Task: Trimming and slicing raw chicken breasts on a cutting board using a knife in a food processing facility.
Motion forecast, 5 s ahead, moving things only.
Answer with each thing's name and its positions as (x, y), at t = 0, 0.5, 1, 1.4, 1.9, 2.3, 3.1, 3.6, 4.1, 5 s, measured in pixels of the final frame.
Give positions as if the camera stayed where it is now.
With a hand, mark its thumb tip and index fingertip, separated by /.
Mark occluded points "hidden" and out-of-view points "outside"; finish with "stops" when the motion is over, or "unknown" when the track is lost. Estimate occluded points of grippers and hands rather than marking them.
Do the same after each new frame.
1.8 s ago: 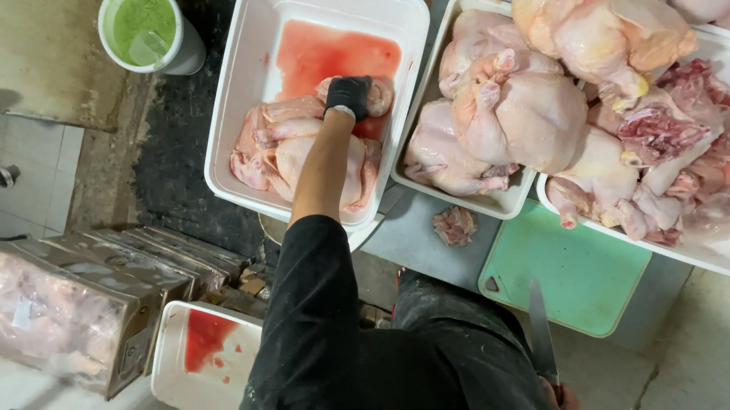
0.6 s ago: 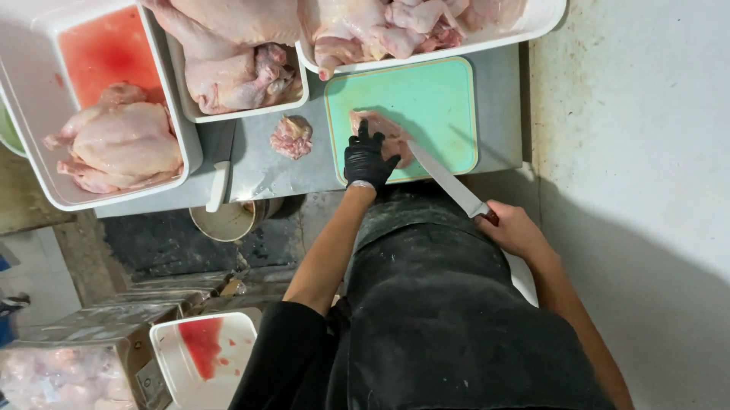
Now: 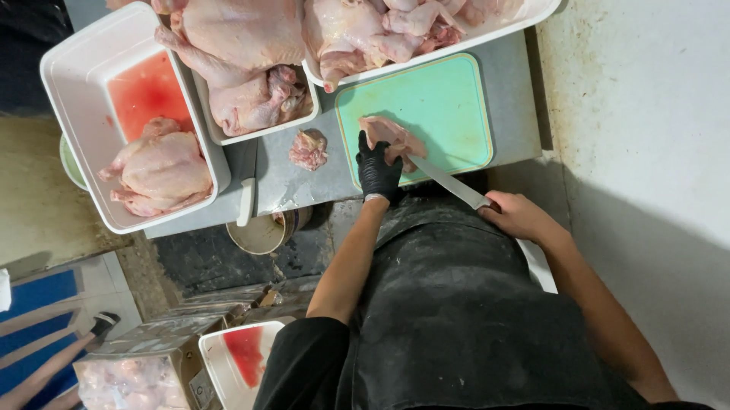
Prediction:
large knife with brown handle: (463, 191) (444, 188) (446, 168) (429, 177) (430, 161) (430, 157) (425, 161) (427, 167) (435, 167) (453, 174)
left hand: (398, 161)/(387, 148) (398, 163)/(387, 151) (392, 166)/(381, 155) (389, 170)/(379, 159) (375, 152)/(362, 152) (347, 123)/(346, 119) (371, 147)/(374, 142) (377, 157)/(370, 155) (381, 176)/(397, 144) (407, 127)/(391, 113)
right hand: (477, 211)/(490, 215) (443, 195)/(447, 204) (458, 193)/(459, 203) (430, 187)/(438, 196) (440, 183)/(439, 191) (440, 183)/(446, 192) (431, 186)/(450, 195) (437, 194)/(450, 190) (441, 189)/(456, 192) (462, 198)/(467, 198)

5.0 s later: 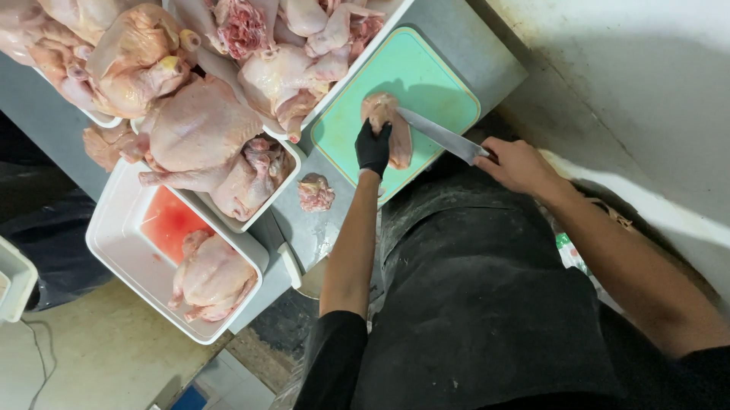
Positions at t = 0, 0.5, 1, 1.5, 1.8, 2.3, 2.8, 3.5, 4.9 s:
large knife with brown handle: (454, 142) (426, 122) (444, 146) (423, 157) (487, 129) (469, 115) (451, 105) (457, 126) (449, 120)
boneless chicken breast: (389, 129) (385, 131) (382, 128) (383, 127) (382, 121) (371, 131) stops
small chicken tenderloin strip: hidden hidden (367, 132) (354, 132) (379, 102) (408, 96) (413, 96) (414, 93) (413, 103)
left hand: (390, 120)/(370, 117) (382, 126)/(369, 118) (378, 128)/(367, 123) (363, 129)/(354, 127) (397, 108)/(350, 85) (409, 121)/(405, 112) (422, 98)/(397, 85) (422, 101)/(395, 86) (400, 107)/(399, 103)
right hand: (475, 160)/(482, 156) (440, 131)/(453, 134) (467, 155)/(478, 150) (433, 163)/(443, 156) (511, 148)/(521, 146) (490, 134)/(482, 107) (478, 129)/(467, 99) (479, 146)/(467, 119) (474, 140)/(459, 113)

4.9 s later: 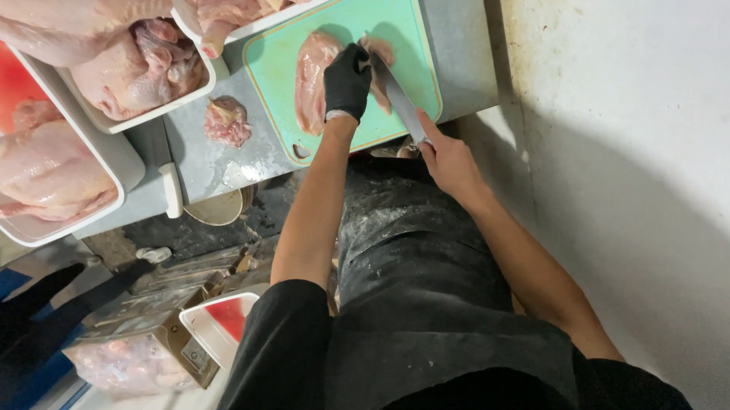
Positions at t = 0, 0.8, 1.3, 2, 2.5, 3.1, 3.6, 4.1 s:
large knife with brown handle: (407, 113) (446, 131) (425, 133) (470, 128) (433, 148) (389, 170) (390, 151) (468, 137)
boneless chicken breast: (316, 80) (316, 80) (316, 80) (316, 80) (316, 80) (316, 80) (330, 75) (402, 83)
small chicken tenderloin strip: (380, 71) (378, 69) (378, 69) (400, 97) outside hidden hidden hidden
tiny chicken fat trimming: (364, 65) (311, 103) hidden hidden hidden hidden hidden hidden
left hand: (364, 67)/(365, 62) (316, 99)/(315, 94) (318, 98)/(308, 80) (400, 95)/(398, 83) outside outside (325, 85)/(323, 52) (416, 87)/(404, 43)
right hand: (422, 146)/(420, 110) (462, 164)/(463, 124) (435, 170)/(442, 128) (475, 157)/(487, 117) unknown

